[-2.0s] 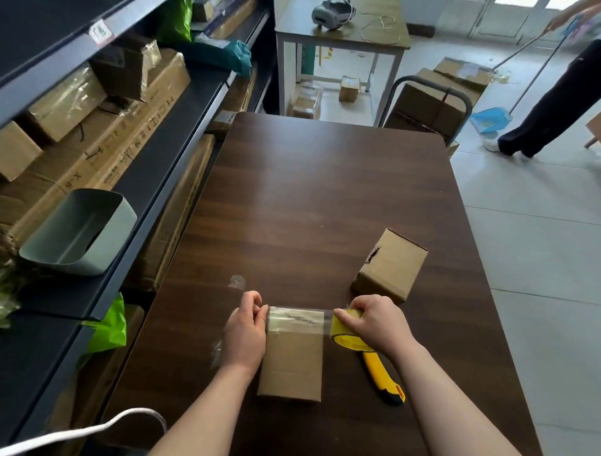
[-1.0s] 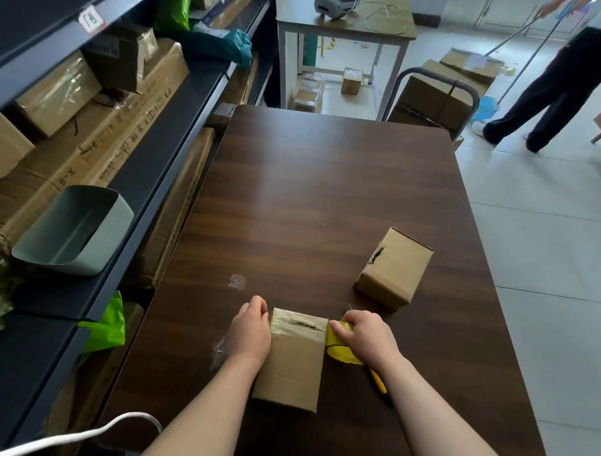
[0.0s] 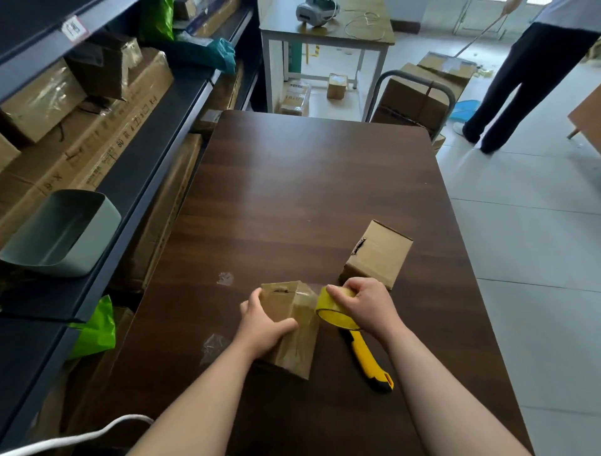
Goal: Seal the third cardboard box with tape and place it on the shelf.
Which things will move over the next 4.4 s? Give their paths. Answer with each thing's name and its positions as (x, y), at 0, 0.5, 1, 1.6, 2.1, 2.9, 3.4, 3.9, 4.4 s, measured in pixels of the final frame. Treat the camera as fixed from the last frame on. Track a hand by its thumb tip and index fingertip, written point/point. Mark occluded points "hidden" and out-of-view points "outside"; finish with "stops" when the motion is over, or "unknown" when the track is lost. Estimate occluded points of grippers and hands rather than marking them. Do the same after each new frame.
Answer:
cardboard box with white shipping label: (289, 327) (280, 326) (270, 323) (261, 305) (275, 319) (267, 318) (263, 308) (275, 314) (270, 314)
yellow roll of clear tape: (338, 308) (336, 322) (316, 320) (299, 306) (338, 314) (315, 318) (304, 309) (345, 314) (330, 318)
left hand: (296, 322)/(259, 286) (282, 319)/(257, 290) (266, 312)/(251, 292) (278, 310)/(237, 268) (275, 314)/(247, 288) (261, 308)/(246, 294) (281, 322)/(240, 275) (275, 317)/(255, 287) (268, 314)/(252, 289)
right hand: (329, 285)/(342, 303) (323, 297)/(341, 317) (304, 296)/(321, 315) (296, 284)/(315, 306) (329, 292)/(344, 310) (304, 293)/(317, 311) (299, 292)/(313, 311) (336, 288)/(352, 308) (322, 293)/(335, 311)

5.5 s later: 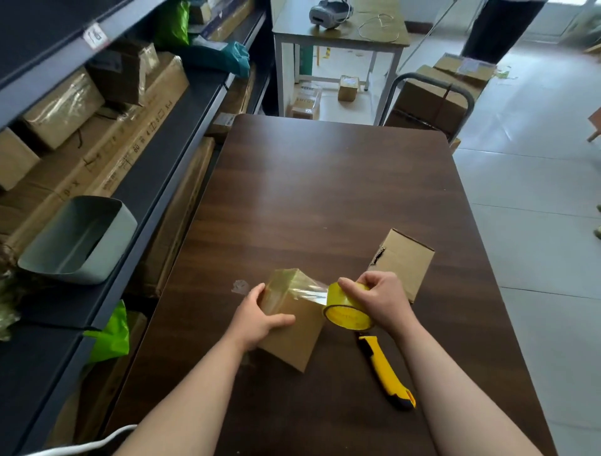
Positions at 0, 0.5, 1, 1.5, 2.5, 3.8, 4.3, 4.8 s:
cardboard box with white shipping label: (292, 319) (289, 322) (279, 313) (272, 292) (286, 307) (286, 307) (299, 302) (296, 293)
yellow roll of clear tape: (347, 307) (343, 323) (328, 321) (318, 333) (324, 352) (306, 363) (297, 371) (270, 352)
yellow and black utility knife: (385, 371) (385, 371) (385, 371) (385, 371) (385, 371) (382, 344) (384, 338) (384, 338)
left hand: (296, 318)/(264, 282) (284, 318)/(263, 296) (273, 311)/(262, 300) (302, 306)/(302, 279) (302, 340)/(295, 335) (307, 330)/(305, 332) (306, 334)/(296, 334) (271, 322)/(267, 327)
right hand: (337, 279)/(354, 296) (330, 295)/(346, 309) (316, 294)/(331, 310) (322, 314)/(324, 334) (328, 345)/(325, 354) (353, 334)/(352, 333) (324, 320)/(323, 294) (315, 312)/(319, 282)

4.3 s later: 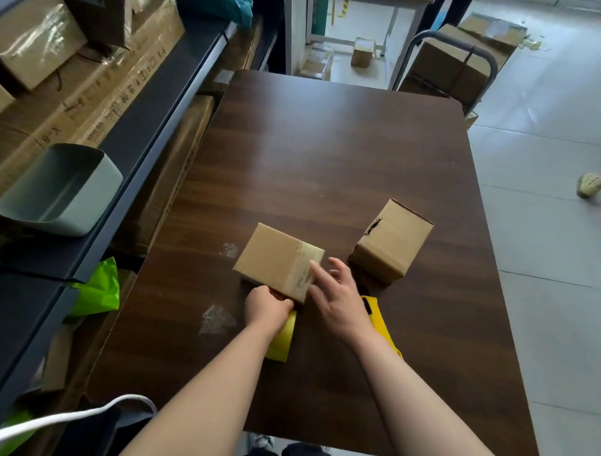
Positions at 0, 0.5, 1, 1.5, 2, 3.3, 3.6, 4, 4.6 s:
cardboard box with white shipping label: (279, 262) (278, 254) (270, 253) (267, 254) (273, 277) (277, 274) (292, 283) (279, 292) (289, 317)
yellow roll of clear tape: (281, 336) (256, 315) (208, 271) (192, 281) (196, 284) stops
left hand: (292, 300)/(282, 299) (254, 285)/(251, 290) (205, 271)/(199, 252) (229, 266)/(225, 254) (264, 254)/(262, 254) (251, 242)/(266, 263) (257, 253)/(268, 265) (281, 255)/(274, 270) (262, 266)/(270, 272)
right hand: (310, 287)/(312, 261) (303, 278)/(308, 249) (303, 279)/(306, 249) (315, 277)/(317, 234) (314, 239)/(319, 234) (315, 244)/(299, 250) (308, 240)/(297, 249) (303, 246)/(295, 263) (293, 249)/(293, 265)

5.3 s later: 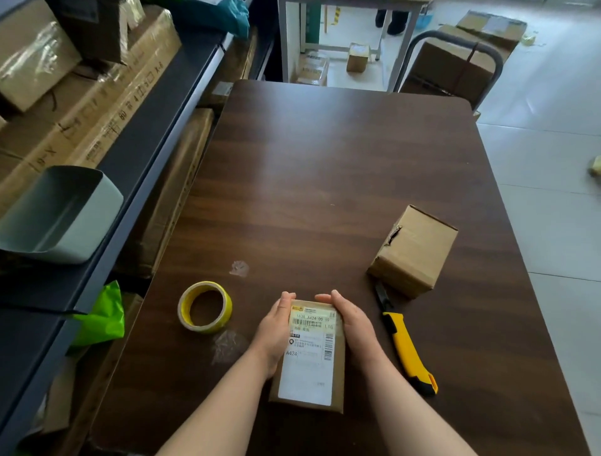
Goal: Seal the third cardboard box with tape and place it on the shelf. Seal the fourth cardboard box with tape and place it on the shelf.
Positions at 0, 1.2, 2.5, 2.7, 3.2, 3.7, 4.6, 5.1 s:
cardboard box with white shipping label: (311, 355) (311, 332) (68, 314) outside hidden hidden hidden hidden
left hand: (288, 292)/(302, 296) (285, 323)/(270, 312) unknown
right hand: (327, 293)/(313, 300) (337, 321)/(351, 302) outside unknown

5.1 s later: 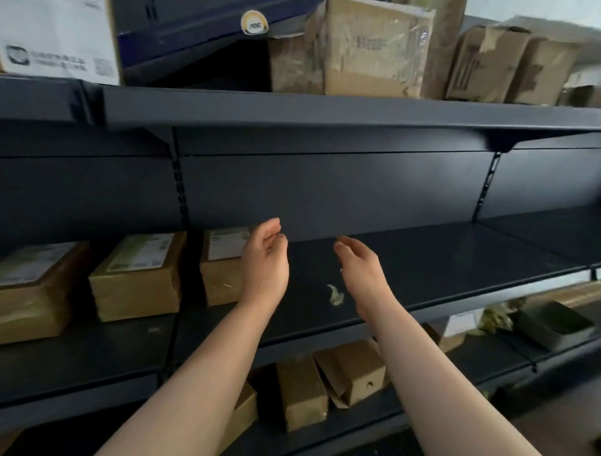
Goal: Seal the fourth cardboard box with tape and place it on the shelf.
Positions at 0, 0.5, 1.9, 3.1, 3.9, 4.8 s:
left hand: (280, 233)/(280, 216) (504, 293)/(515, 285) outside outside outside outside
right hand: (340, 241)/(340, 235) outside/(593, 304) outside outside outside outside

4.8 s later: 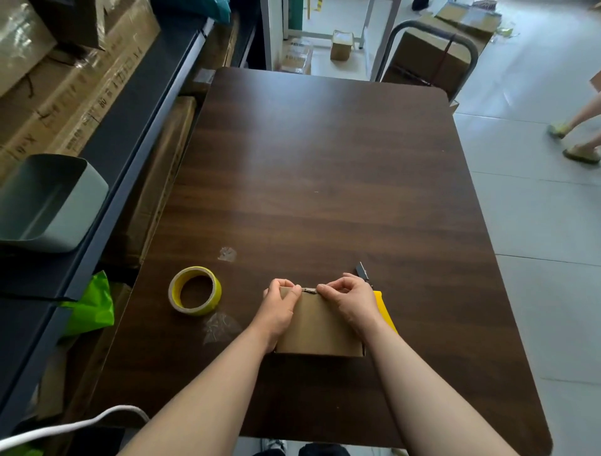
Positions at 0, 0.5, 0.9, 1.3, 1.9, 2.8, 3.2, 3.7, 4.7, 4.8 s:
yellow roll of clear tape: (194, 291) (194, 291) (194, 291) (195, 290) (279, 260) (328, 269) (368, 293) (387, 304) (373, 304) (372, 304)
left hand: (298, 285)/(295, 287) (305, 283)/(296, 288) (267, 276)/(266, 265) (195, 299)/(198, 292) (271, 266)/(259, 249) (288, 227)/(282, 246) (294, 256)/(287, 272) (287, 271)/(281, 284) (281, 278)/(278, 289) (282, 279)/(278, 289)
right hand: (316, 285)/(323, 292) (312, 286)/(323, 290) (323, 279)/(325, 279) (334, 283)/(343, 271) (283, 282)/(275, 269) (331, 256)/(343, 274) (354, 271)/(374, 281) (361, 276)/(376, 284) (350, 277)/(368, 278) (350, 279)/(367, 280)

